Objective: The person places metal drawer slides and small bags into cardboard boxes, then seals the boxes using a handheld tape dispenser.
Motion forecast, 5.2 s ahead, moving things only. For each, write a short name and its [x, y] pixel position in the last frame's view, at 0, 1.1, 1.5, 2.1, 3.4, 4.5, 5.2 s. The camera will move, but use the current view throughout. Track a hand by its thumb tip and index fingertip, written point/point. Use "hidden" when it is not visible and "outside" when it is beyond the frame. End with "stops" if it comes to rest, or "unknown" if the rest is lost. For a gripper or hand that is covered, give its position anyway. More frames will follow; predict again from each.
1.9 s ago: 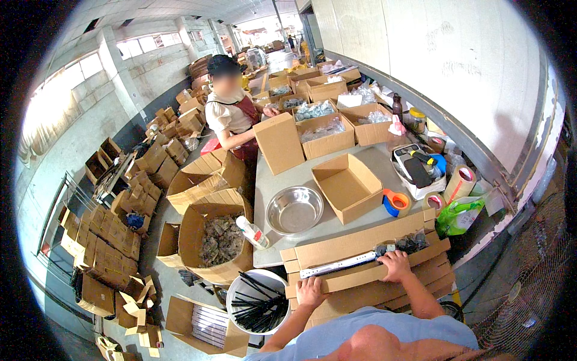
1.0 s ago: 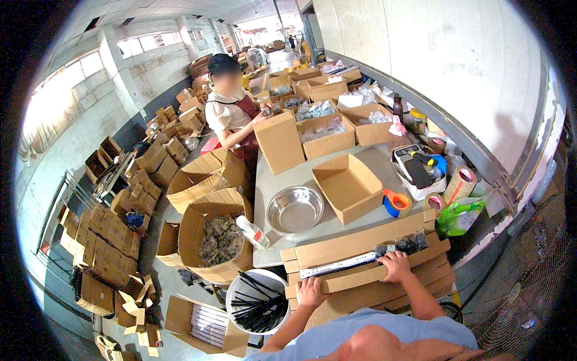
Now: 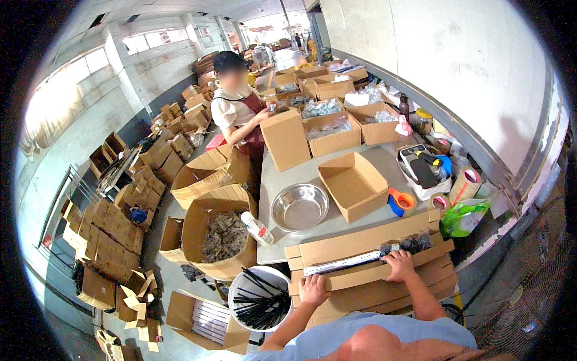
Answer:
stainless steel bowl: [299, 208] [299, 208] [299, 208] [299, 208] [299, 208] [317, 226] [341, 255]
bunch of clear hardware bags: hidden hidden hidden hidden hidden [322, 223] [345, 264]
left hand: [331, 292]/[323, 279] [332, 292]/[324, 278] [331, 293]/[324, 279] [332, 292]/[324, 278] [332, 292]/[324, 280] [331, 304]/[331, 296] [331, 296]/[331, 272]
right hand: [384, 279]/[384, 260] [385, 279]/[384, 259] [385, 279]/[384, 260] [385, 279]/[384, 260] [387, 281]/[386, 259] [350, 237]/[347, 231] [383, 255]/[378, 237]

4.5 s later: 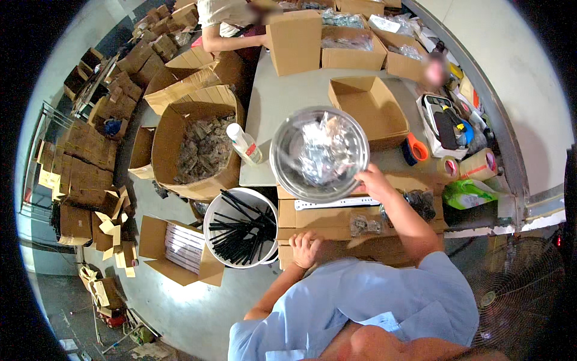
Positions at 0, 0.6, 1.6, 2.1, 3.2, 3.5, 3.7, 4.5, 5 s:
stainless steel bowl: [319, 153] [348, 199] [325, 116] [304, 126] stops
long narrow cardboard box: [359, 209] [359, 209] [359, 209] [359, 209] [359, 209] [359, 209] [359, 209] [369, 214] [373, 208]
bunch of clear hardware bags: [325, 150] [348, 210] [352, 213] [343, 215] [347, 212] [354, 217] [353, 217] [355, 212] [355, 212]
left hand: [319, 245]/[320, 238] [320, 236]/[325, 211] [334, 241]/[344, 217] [331, 245]/[340, 237] [338, 244]/[345, 227] [341, 242]/[343, 216] [338, 242]/[345, 217] [351, 235]/[363, 203] [347, 228]/[358, 199]
right hand: [355, 175]/[351, 165] [390, 208]/[391, 189] [346, 145]/[351, 137] [368, 229]/[366, 225] [362, 198]/[356, 193] [385, 211]/[379, 206] [379, 207]/[374, 204] [374, 236]/[382, 198] [375, 229]/[374, 199]

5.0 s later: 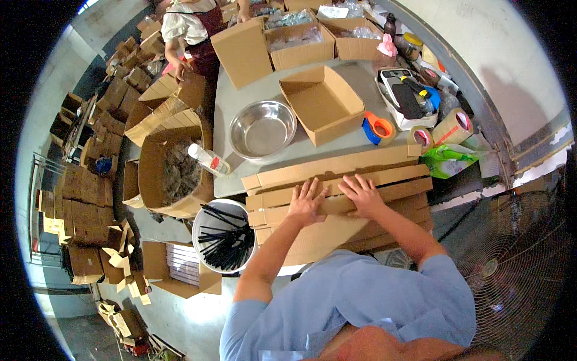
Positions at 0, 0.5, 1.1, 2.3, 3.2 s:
left hand: [322, 217]/[326, 187] [340, 216]/[340, 181] [309, 211]/[298, 202] [289, 210]/[281, 197] [324, 216]/[326, 188]
right hand: [350, 214]/[341, 184] [371, 212]/[360, 175] [367, 218]/[359, 186] [314, 209]/[312, 203] [358, 210]/[352, 181]

